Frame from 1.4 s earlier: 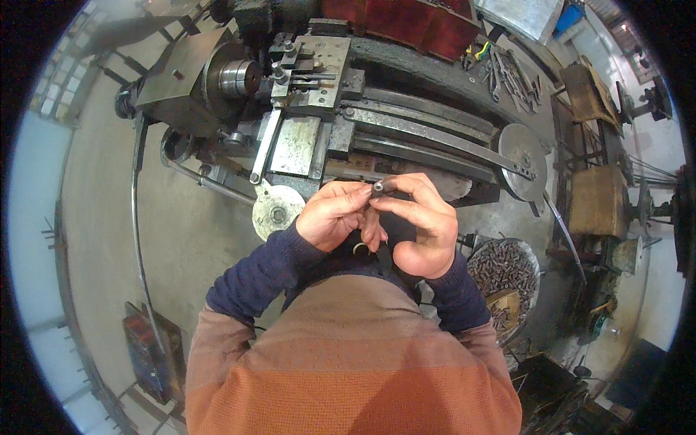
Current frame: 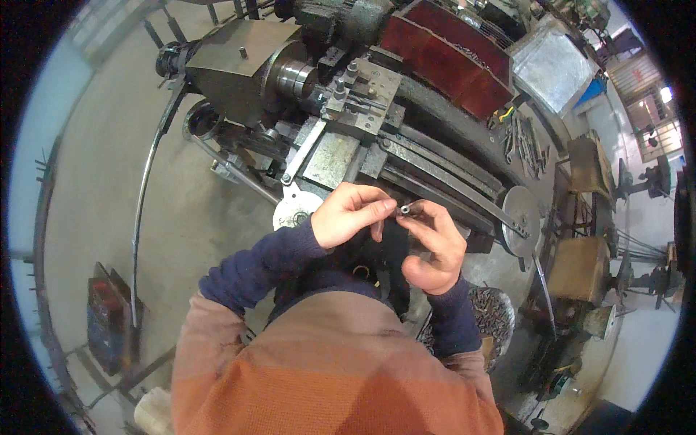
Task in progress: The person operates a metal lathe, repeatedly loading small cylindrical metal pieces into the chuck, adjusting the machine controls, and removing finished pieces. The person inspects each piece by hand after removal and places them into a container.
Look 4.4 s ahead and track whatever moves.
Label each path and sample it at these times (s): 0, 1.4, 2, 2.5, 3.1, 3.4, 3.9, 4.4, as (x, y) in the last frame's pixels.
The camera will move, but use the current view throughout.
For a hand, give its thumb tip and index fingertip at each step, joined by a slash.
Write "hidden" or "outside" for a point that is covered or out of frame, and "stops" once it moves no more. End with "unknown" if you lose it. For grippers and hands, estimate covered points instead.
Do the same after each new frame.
small cylindrical metal piece: (405, 210) (390, 205) (372, 204) (347, 152) (327, 111) (319, 96) (318, 91) hidden
long curved collet lever: (144, 185) (144, 185) (144, 185) (144, 185) (150, 172) (152, 161) (123, 163) (124, 150)
carriage lever with grey disc: (544, 288) (544, 288) (544, 288) hidden hidden hidden hidden (510, 224)
lathe carriage with tool post: (359, 100) (359, 100) (359, 100) (359, 100) hidden hidden hidden (378, 113)
left hand: (392, 203)/(396, 217) (380, 196)/(390, 217) (367, 193)/(367, 205) (279, 154)/(280, 141) (149, 221)/(143, 218) (145, 211)/(138, 209) (113, 191)/(112, 188) (114, 169)/(113, 166)
right hand: (403, 256)/(407, 218) (396, 247)/(391, 212) (378, 242)/(374, 211) (334, 163)/(323, 144) (328, 97)/(325, 91) (327, 102)/(329, 96) (325, 100)/(317, 93) (510, 210)/(511, 191)

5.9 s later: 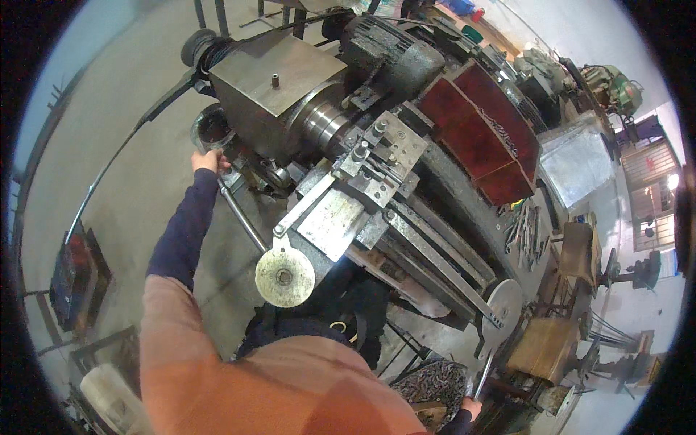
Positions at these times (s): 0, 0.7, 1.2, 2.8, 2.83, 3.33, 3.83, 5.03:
long curved collet lever: (112, 161) (112, 161) (112, 161) (123, 144) (123, 143) (131, 172) (120, 189) (120, 189)
cross-slide lever with pale disc: (241, 215) (241, 215) (241, 211) (228, 204) stops
carriage lever with grey disc: (485, 372) (483, 373) (508, 359) (503, 386) stops
left hand: (219, 148)/(216, 149) (216, 151)/(214, 153) (222, 148)/(218, 147) (113, 151)/(113, 145) (112, 149)/(112, 144) (114, 194)/(113, 204) (210, 204)/(212, 197) (319, 238)/(324, 253)
right hand: (469, 394)/(473, 400) (468, 397)/(472, 403) (509, 374)/(513, 375) (396, 190)/(392, 160) (388, 184)/(384, 155) (337, 148)/(345, 136) (330, 241)/(318, 207) (338, 289)/(330, 257)

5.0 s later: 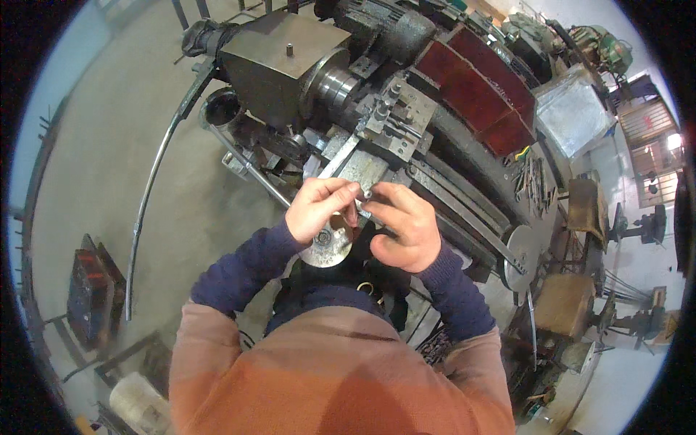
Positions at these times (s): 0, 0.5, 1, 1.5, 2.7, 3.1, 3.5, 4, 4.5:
small cylindrical metal piece: (368, 194) (359, 181) (361, 139) (362, 111) hidden hidden hidden hidden hidden
long curved collet lever: (152, 174) (152, 174) (152, 174) (133, 142) stops
cross-slide lever with pale disc: (252, 172) (252, 172) (252, 172) (252, 172) (252, 172) (252, 172) (254, 182) (231, 230) (235, 221)
carriage lever with grey disc: (533, 321) (533, 321) hidden hidden (537, 326) (527, 310) (523, 307) (511, 324) (505, 324)
lathe carriage with tool post: (397, 120) (397, 120) (397, 120) (397, 120) (397, 120) (393, 123) (389, 122) (387, 137) (392, 131)
left hand: (357, 191)/(361, 206) (347, 180)/(344, 181) (144, 188)/(137, 176) (115, 181)/(113, 177) (232, 168)/(228, 162) (212, 148)/(208, 143) (211, 140)/(208, 136) (169, 215)/(163, 212) (169, 202)/(164, 198)
right hand: (381, 237)/(371, 205) (375, 207)/(366, 190) (368, 117)/(363, 107) (369, 122)/(361, 112) (514, 299)/(518, 286) (518, 312)/(530, 302) (518, 326)/(525, 325) (504, 345)/(507, 348) (491, 346)/(496, 350)

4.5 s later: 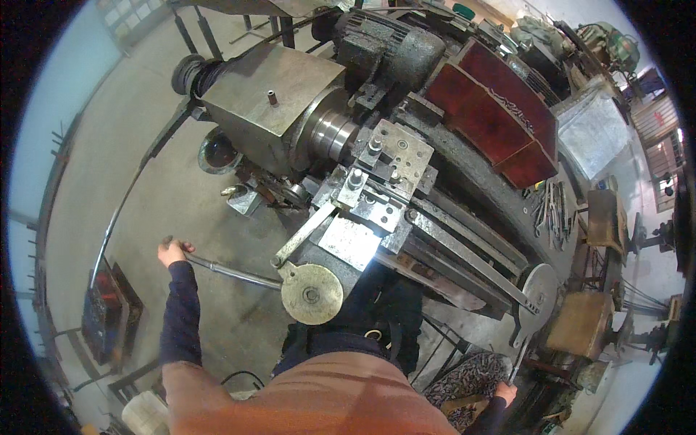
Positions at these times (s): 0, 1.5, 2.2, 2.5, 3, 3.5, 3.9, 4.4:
small cylindrical metal piece: (272, 98) (272, 98) (272, 98) (272, 98) (272, 98) (267, 88) (280, 264) (327, 265)
long curved collet lever: (130, 187) (130, 187) (129, 191) (162, 191) (156, 215) (156, 212) (136, 242) (136, 242)
carriage lever with grey disc: (519, 361) (554, 352) (553, 359) stops
lathe carriage with tool post: (385, 176) (351, 200) stops
left hand: (176, 240)/(171, 235) (245, 194)/(239, 192) (117, 211)/(114, 210) (142, 251)/(142, 263) (155, 253)/(149, 258) (157, 255)/(150, 251) (258, 246)/(281, 252) (312, 255)/(334, 271)
right hand: (503, 384)/(508, 387) (532, 347)/(536, 340) (347, 143)/(348, 138) (343, 143)/(349, 136) (403, 109)/(392, 72) (292, 136)/(265, 101) (313, 326)/(283, 265) (356, 315)/(323, 279)

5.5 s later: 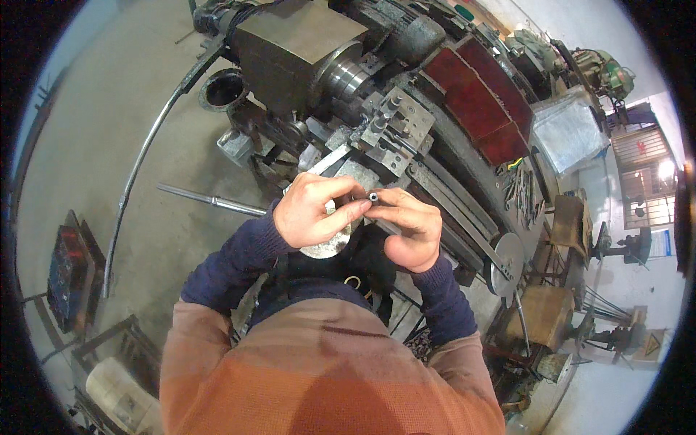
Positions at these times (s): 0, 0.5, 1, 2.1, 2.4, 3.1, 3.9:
small cylindrical metal piece: (373, 197) (375, 192) (376, 190) hidden hidden (367, 94) hidden
long curved collet lever: (141, 158) (141, 158) (141, 158) (151, 132) (154, 122) (128, 107) (128, 107)
carriage lever with grey disc: (522, 323) (522, 323) (522, 323) (522, 323) (522, 323) (522, 323) (513, 311)
lathe carriage with tool post: (394, 130) (394, 130) (394, 130) (394, 130) (394, 130) (394, 130) (372, 143)
left hand: (364, 208)/(362, 200) (364, 202)/(363, 196) (368, 201)/(365, 195) (139, 178)/(130, 179) (131, 171)/(125, 165) (169, 107)/(169, 97) (182, 164)/(179, 157)
right hand: (383, 242)/(372, 211) (387, 240)/(372, 204) (388, 239)/(374, 205) (374, 101)/(373, 98) (370, 103)/(375, 101) (376, 101)/(375, 95) (511, 315)/(519, 308)

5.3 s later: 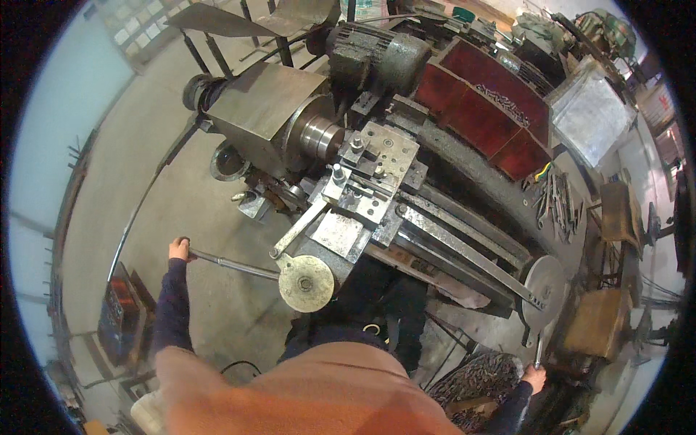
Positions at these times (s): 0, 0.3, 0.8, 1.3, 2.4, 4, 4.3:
small cylindrical metal piece: hidden hidden hidden hidden (371, 319) (311, 226) (300, 204)
carriage lever with grey disc: (539, 351) (566, 344) (562, 348) (549, 377) stops
left hand: (183, 241)/(186, 237) (218, 207)/(216, 197) (254, 205)/(250, 204) (201, 176)/(201, 171) (353, 327)/(369, 307) (307, 240)/(309, 222) (297, 219)/(302, 197)
right hand: (531, 364)/(536, 367) (559, 347)/(570, 346) (545, 353)/(556, 347) (421, 166)/(409, 142) (398, 363)/(369, 324) (441, 326)/(428, 304) (443, 321)/(431, 301)

